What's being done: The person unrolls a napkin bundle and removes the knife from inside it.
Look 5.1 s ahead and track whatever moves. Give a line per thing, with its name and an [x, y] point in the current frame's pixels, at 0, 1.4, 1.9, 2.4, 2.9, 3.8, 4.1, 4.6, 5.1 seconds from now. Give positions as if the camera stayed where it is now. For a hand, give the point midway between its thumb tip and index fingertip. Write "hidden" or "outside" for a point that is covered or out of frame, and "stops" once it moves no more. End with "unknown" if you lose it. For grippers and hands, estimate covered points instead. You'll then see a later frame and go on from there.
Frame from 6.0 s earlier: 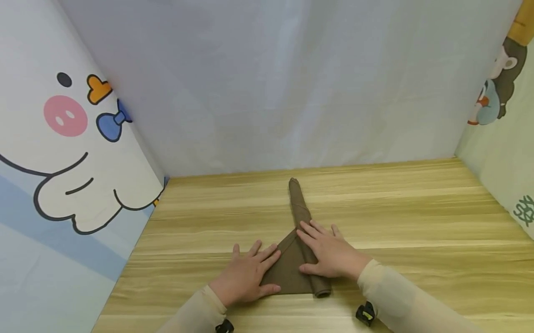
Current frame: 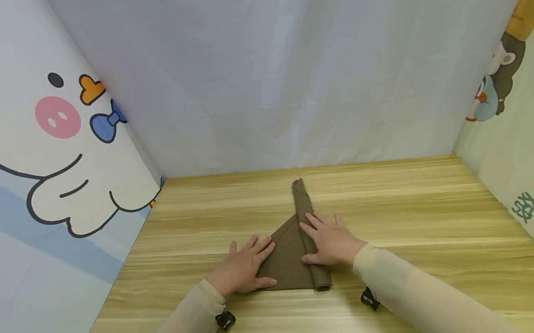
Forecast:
right hand: [295, 236] [315, 230] [315, 230] [303, 236] [302, 243] [310, 241] stops

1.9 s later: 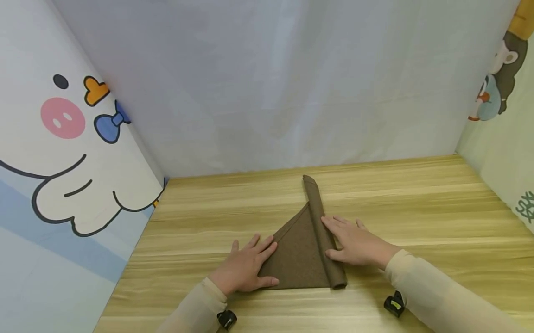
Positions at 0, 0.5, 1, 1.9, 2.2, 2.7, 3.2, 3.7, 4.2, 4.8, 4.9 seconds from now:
brown cloth napkin: [304, 248] [303, 249] [301, 249] [304, 247] [305, 247] [302, 247] [294, 247] [286, 247] [283, 247] [278, 249] [277, 249]
right hand: [317, 230] [305, 235] [305, 242] [312, 240] stops

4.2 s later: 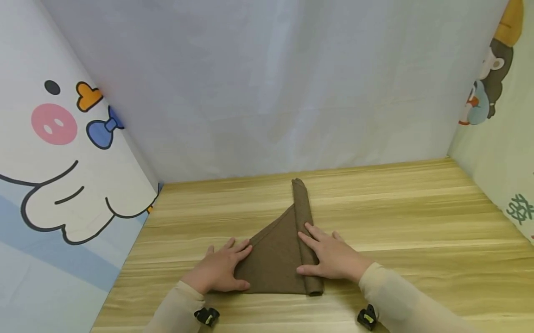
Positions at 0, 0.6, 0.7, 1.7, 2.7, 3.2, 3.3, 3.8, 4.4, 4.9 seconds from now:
brown cloth napkin: [279, 253] [273, 254] [272, 255] [271, 255] stops

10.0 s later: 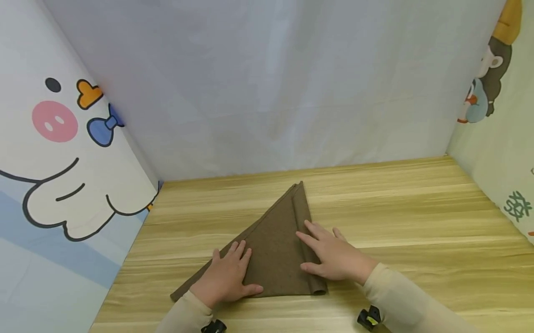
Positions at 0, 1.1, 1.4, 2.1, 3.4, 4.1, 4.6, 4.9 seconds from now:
right hand: [294, 243] [293, 252] [294, 251] [299, 248] [309, 246] [315, 244] [304, 247] [291, 256]

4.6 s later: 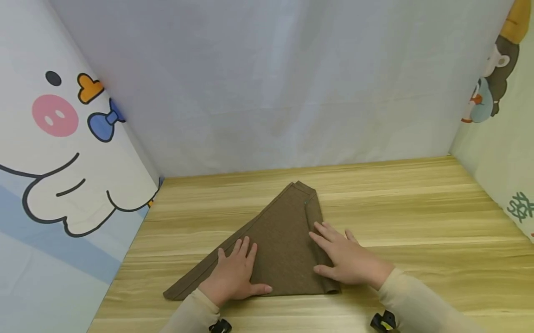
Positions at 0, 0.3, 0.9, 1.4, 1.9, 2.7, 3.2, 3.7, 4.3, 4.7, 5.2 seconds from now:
right hand: [305, 245] [293, 255] [301, 254] unknown

